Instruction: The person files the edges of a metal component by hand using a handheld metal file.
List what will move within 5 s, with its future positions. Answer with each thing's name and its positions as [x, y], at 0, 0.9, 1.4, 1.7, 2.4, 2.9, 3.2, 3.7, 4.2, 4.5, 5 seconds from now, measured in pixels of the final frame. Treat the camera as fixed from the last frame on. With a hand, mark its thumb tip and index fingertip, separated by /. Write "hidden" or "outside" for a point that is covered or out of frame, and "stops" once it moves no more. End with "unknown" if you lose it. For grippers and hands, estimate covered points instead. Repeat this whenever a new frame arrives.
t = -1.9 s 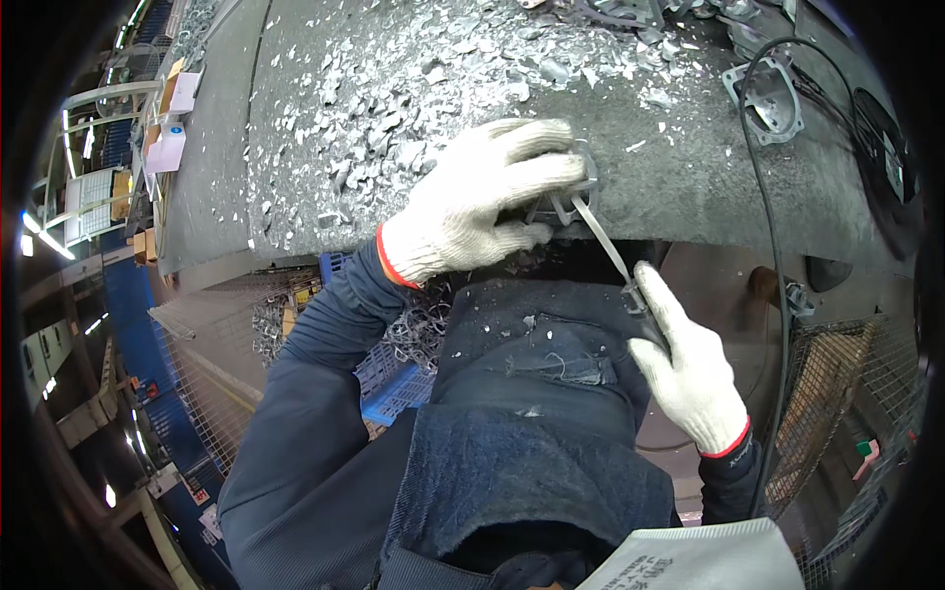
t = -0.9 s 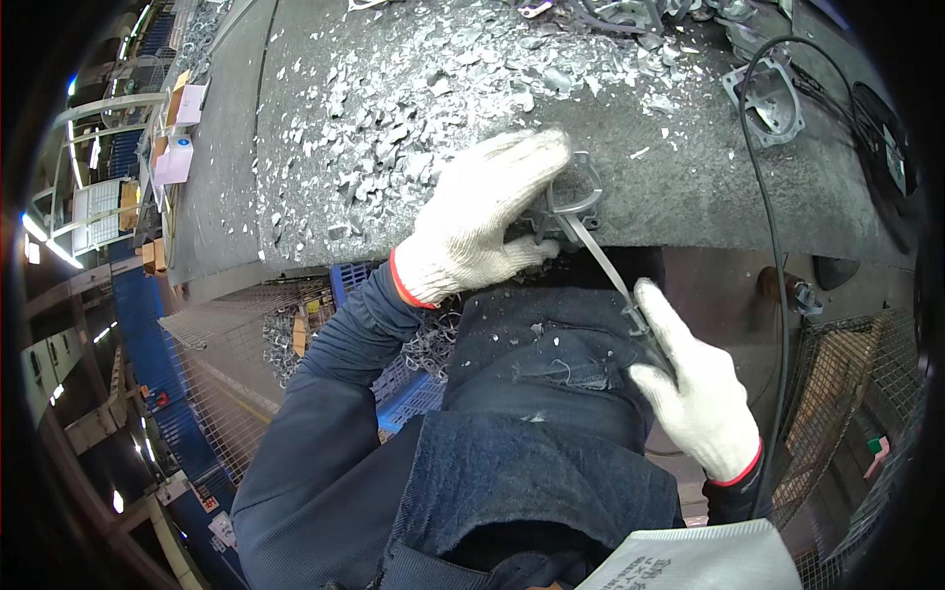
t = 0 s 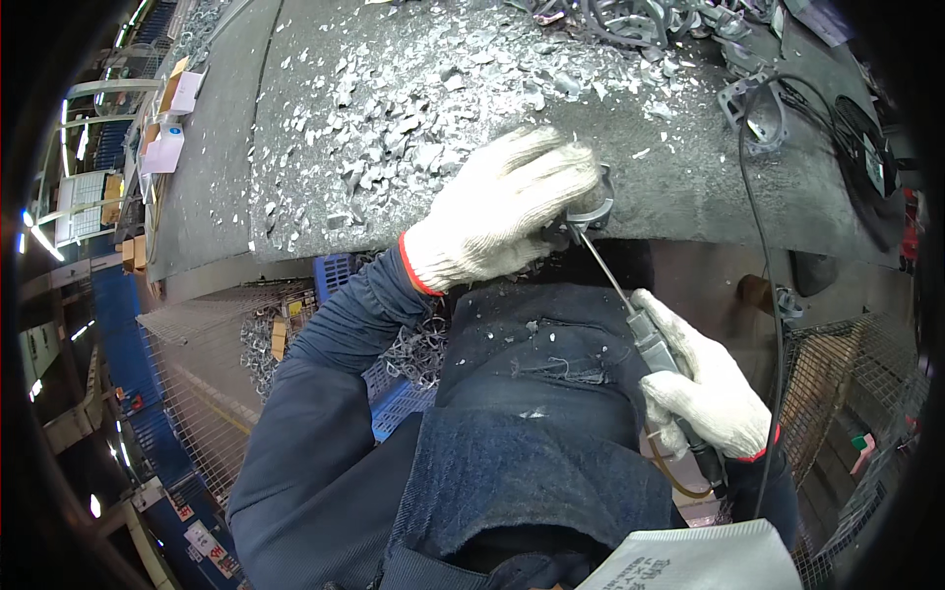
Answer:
handheld pneumatic metal file: [641, 326] [640, 304] [632, 307] [634, 255] [613, 206] [600, 218] [604, 231] [597, 232] [600, 248] [650, 231] [619, 260]
cast metal frame bracket: [583, 201] [550, 155] [530, 119] [529, 127] [529, 135] [523, 138] [512, 146] [529, 169] [522, 145] [523, 139] [526, 126]
left hand: [546, 240]/[595, 174] [538, 166]/[533, 106] [507, 88]/[521, 73] [510, 104]/[522, 81] [519, 114]/[535, 90] [513, 153]/[533, 110] [497, 167]/[514, 117] [508, 190]/[519, 151] [502, 172]/[486, 130] [440, 115]/[515, 107] [439, 116]/[507, 114]
right hand: [653, 390]/[640, 304] [625, 364]/[670, 278] [617, 357]/[645, 285] [623, 313]/[645, 234] [610, 266]/[620, 181] [602, 279]/[612, 192] [601, 282]/[610, 209] [595, 289]/[608, 200] [602, 301]/[619, 215] [640, 296]/[651, 191] [612, 315]/[627, 209]

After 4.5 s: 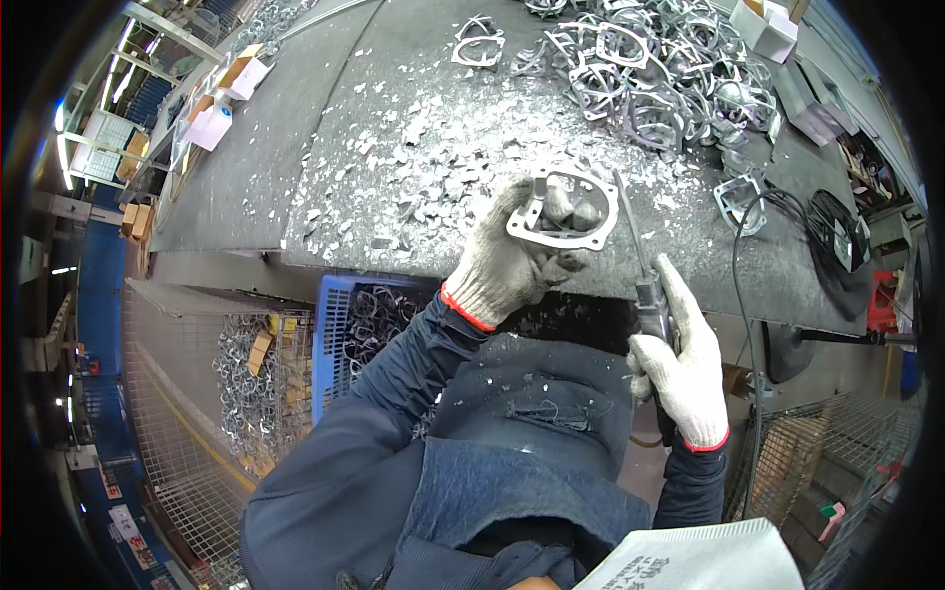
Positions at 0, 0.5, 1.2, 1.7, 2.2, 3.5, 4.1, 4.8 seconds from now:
handheld pneumatic metal file: [648, 294] [621, 316] [644, 303] [625, 348] [617, 350] [616, 331] [565, 335] [630, 345]
cast metal frame bracket: [564, 208] [563, 200] [588, 210] [553, 246] [548, 279] [559, 306] hidden hidden
cast metal frame bracket: [477, 50] [477, 50] [477, 50] [477, 50] [477, 50] [477, 50] [477, 50] [500, 69]
left hand: [504, 175]/[563, 182] [497, 176]/[549, 187] [528, 186]/[567, 206] [547, 183]/[555, 220] [567, 215]/[550, 253] [563, 257]/[552, 290] [368, 320]/[361, 313] [501, 64]/[506, 75]
right hand: [636, 344]/[652, 264] [611, 360]/[632, 276] [621, 344]/[653, 277] [617, 385]/[631, 309] [607, 388]/[614, 310] [599, 382]/[614, 305] [559, 380]/[565, 322] [611, 377]/[640, 321]

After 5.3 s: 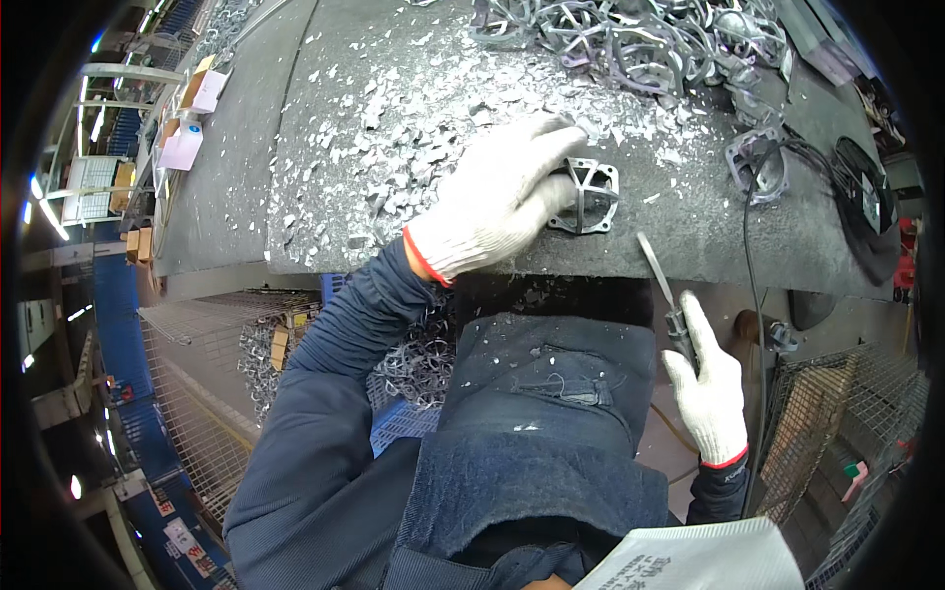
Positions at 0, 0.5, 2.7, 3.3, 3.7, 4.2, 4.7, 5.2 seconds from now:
handheld pneumatic metal file: [678, 323] [664, 272] [686, 266] [651, 293] [659, 333] [681, 278] [680, 303] [682, 302]
cast metal frame bracket: [585, 196] [589, 203] [599, 214] [601, 214] [599, 217] [608, 231] stops
left hand: [574, 202]/[579, 140] [564, 244]/[588, 167] [562, 249]/[605, 173] [563, 245]/[605, 169] [579, 253]/[607, 171] [579, 261]/[622, 194] [576, 260]/[621, 197] [569, 273]/[623, 206]
right hand: [671, 358]/[684, 293] [674, 312]/[667, 244] [716, 312]/[688, 254] [672, 347]/[657, 276] [667, 379]/[659, 303] [700, 326]/[686, 260] [697, 349]/[684, 284] [699, 329]/[675, 287]

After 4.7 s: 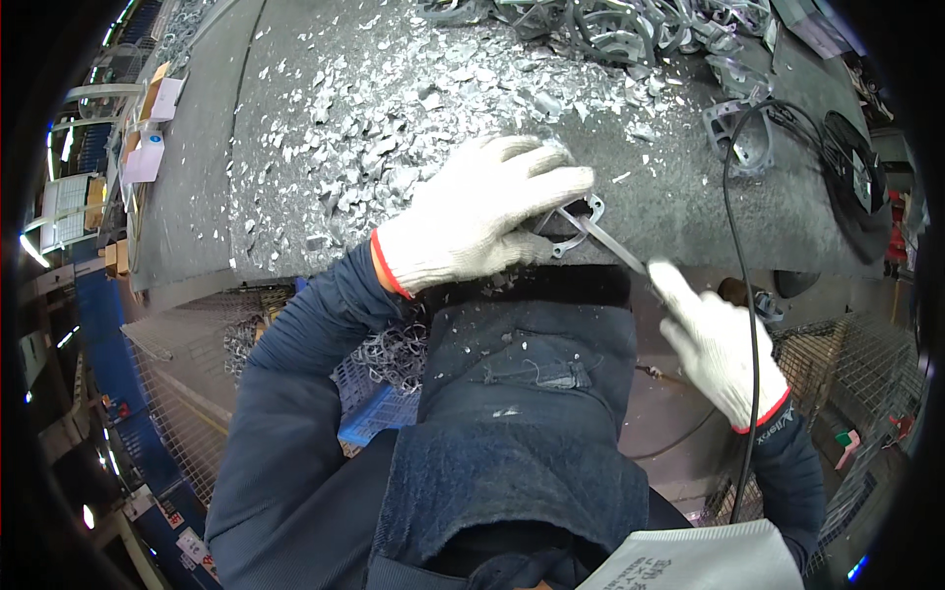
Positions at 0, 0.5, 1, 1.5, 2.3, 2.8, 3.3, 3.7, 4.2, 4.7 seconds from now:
handheld pneumatic metal file: [657, 285] [658, 288] [645, 273] [665, 269] [666, 300] [661, 290] [656, 308] [646, 303] [657, 318] [658, 304]
cast metal frame bracket: [570, 221] [571, 228] [573, 227] [573, 226] [539, 214] [540, 207] [544, 215] [546, 215] [545, 219] [551, 228]
left hand: [543, 246]/[588, 177] [536, 259]/[591, 187] [534, 260]/[595, 189] [546, 256]/[601, 189] [522, 194]/[582, 174] [521, 180]/[585, 181] [517, 184]/[585, 187] [520, 192]/[587, 192] [518, 196]/[588, 195] [526, 202]/[594, 204]
right hand: [677, 332]/[660, 266] [676, 320]/[651, 269] [673, 317]/[634, 220] [695, 327]/[664, 228] [678, 347]/[669, 268] [684, 332]/[663, 265] [683, 356]/[649, 272] [660, 347]/[634, 259] [659, 371]/[658, 282] [670, 361]/[660, 267]

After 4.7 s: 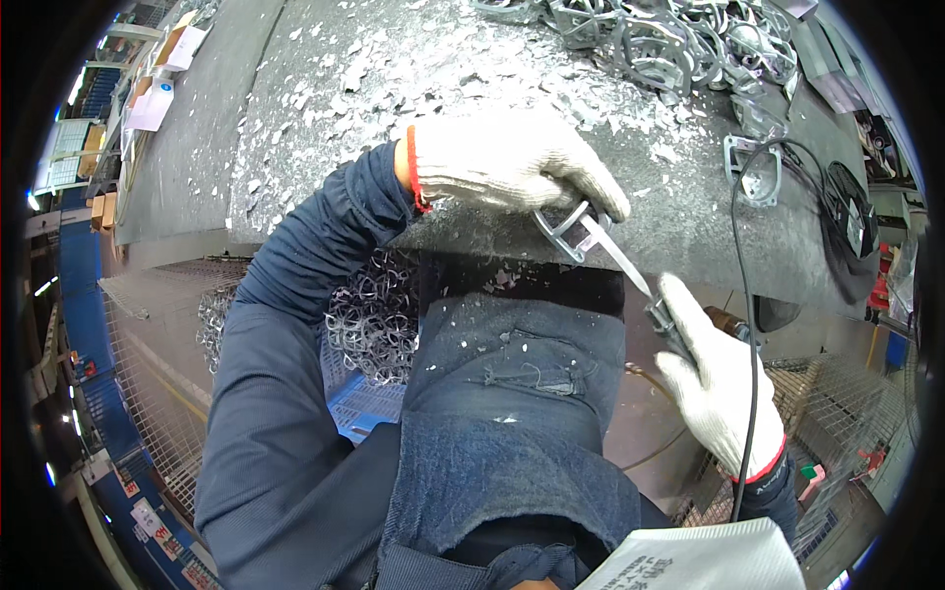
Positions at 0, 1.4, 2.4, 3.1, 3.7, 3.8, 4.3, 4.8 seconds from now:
handheld pneumatic metal file: [661, 314] [631, 295] [621, 320] [624, 312] [627, 327] [635, 313] [632, 322] [620, 318]
cast metal frame bracket: [571, 229] [545, 209] [561, 199] [564, 203] [585, 206] [584, 206] [570, 202] [571, 203]
left hand: [550, 200]/[615, 212] [506, 205]/[562, 149] [528, 226]/[577, 194] [536, 222]/[585, 185] [543, 228]/[601, 211] [542, 227]/[603, 202] [538, 220]/[596, 150] [550, 242]/[579, 169]
right hand: [667, 369]/[666, 280] [642, 338]/[639, 268] [633, 370]/[611, 290] [628, 366]/[634, 275] [632, 379]/[631, 293] [643, 360]/[640, 280] [638, 361]/[645, 281] [625, 361]/[615, 293]

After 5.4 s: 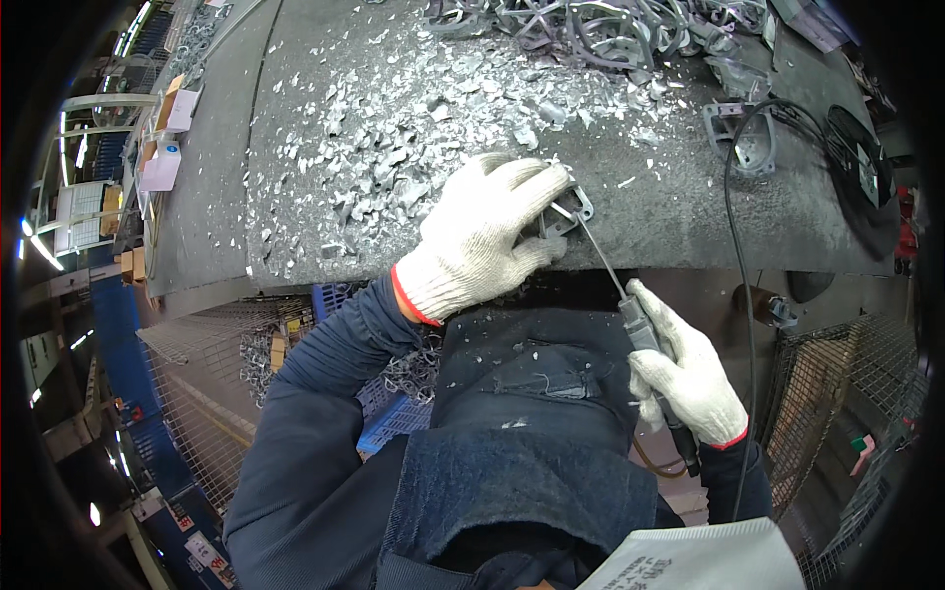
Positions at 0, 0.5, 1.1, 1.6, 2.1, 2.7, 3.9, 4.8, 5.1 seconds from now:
handheld pneumatic metal file: [633, 314] [652, 250] [625, 328] [644, 318] [633, 302] [646, 282] [660, 257] [662, 271] [670, 249]
cast metal frame bracket: [561, 208] [564, 214] [563, 212] [564, 213] [563, 219] [566, 221] [569, 222] [582, 220] [582, 223]
left hand: [548, 251]/[564, 173] [541, 251]/[578, 185] [539, 257]/[576, 182] [541, 260]/[582, 188] [546, 263]/[588, 201] [548, 257]/[591, 199] [543, 250]/[593, 199] [556, 242]/[590, 177] [555, 249]/[596, 182]
right hand: [642, 362]/[631, 292] [686, 295]/[659, 228] [636, 379]/[621, 304] [650, 360]/[644, 277] [646, 344]/[629, 243] [670, 349]/[659, 262] [694, 305]/[668, 247] [690, 313]/[670, 250] [699, 296]/[674, 229]

